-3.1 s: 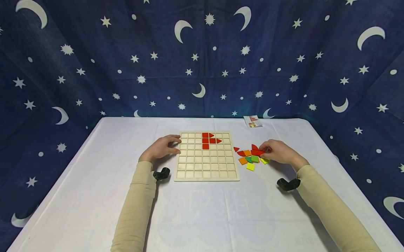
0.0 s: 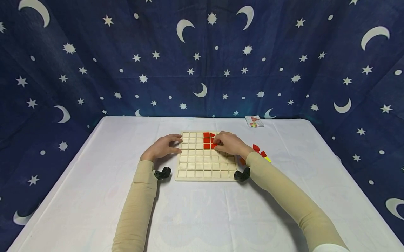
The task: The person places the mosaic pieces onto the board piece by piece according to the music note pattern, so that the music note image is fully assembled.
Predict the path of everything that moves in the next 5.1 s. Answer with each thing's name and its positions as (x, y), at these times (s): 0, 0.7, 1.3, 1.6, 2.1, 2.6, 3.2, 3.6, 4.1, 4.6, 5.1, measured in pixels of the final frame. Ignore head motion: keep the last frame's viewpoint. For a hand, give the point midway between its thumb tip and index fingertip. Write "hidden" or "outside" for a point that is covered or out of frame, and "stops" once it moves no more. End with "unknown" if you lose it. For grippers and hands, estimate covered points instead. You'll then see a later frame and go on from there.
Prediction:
right hand: (215, 147) (216, 146) (231, 144) (240, 145) (257, 152) stops

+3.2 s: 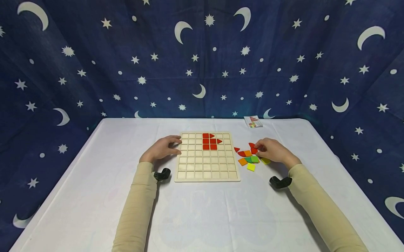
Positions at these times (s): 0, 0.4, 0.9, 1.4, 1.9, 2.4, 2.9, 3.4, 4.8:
red square tile: (254, 151) (254, 150) (254, 151) (254, 151) (254, 151) (250, 144) (235, 143) (223, 146) (221, 147)
right hand: (258, 153) (257, 152) (258, 153) (257, 153) (257, 153) (252, 145) (236, 145) (224, 147) (231, 143)

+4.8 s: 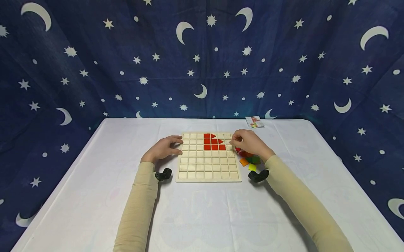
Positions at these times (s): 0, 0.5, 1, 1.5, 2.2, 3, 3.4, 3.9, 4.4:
red triangle tile: (238, 150) (238, 150) (238, 150) (238, 150) (238, 149) (240, 147) (240, 146) (238, 143) (231, 146)
right hand: (233, 144) (250, 141) (258, 142) (262, 151) (239, 151) (241, 149) (240, 148) (237, 146) (230, 148)

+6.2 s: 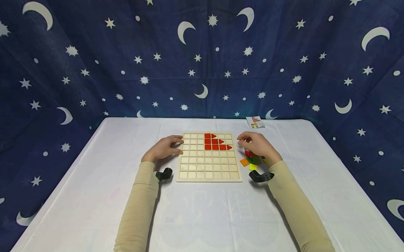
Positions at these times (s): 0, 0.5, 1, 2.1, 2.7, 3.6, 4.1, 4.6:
orange square tile: hidden (255, 154) (255, 154) (254, 152) (253, 152) (253, 152) (242, 144) (213, 151)
right hand: (240, 142) (253, 141) (257, 144) (256, 153) (255, 153) (255, 153) (242, 146) (214, 152)

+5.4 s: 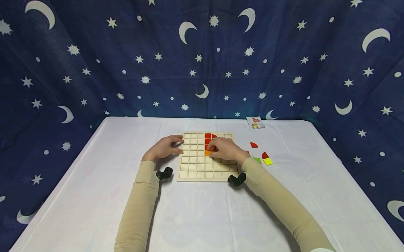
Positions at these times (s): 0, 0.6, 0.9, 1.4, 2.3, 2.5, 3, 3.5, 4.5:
light green square tile: (257, 161) (257, 161) (257, 161) (257, 161) (256, 160) (257, 159) (257, 159) (253, 155) (211, 158)
right hand: (210, 154) (215, 148) (236, 141) (254, 151) (258, 162) (258, 161) (257, 160) (253, 157) (211, 160)

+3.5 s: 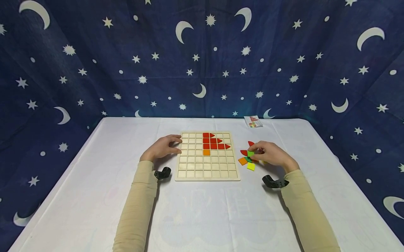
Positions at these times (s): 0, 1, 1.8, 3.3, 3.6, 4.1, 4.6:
light green square tile: (251, 154) (209, 158) stops
right hand: (251, 156) (209, 159) (208, 161) (256, 155) (255, 159) stops

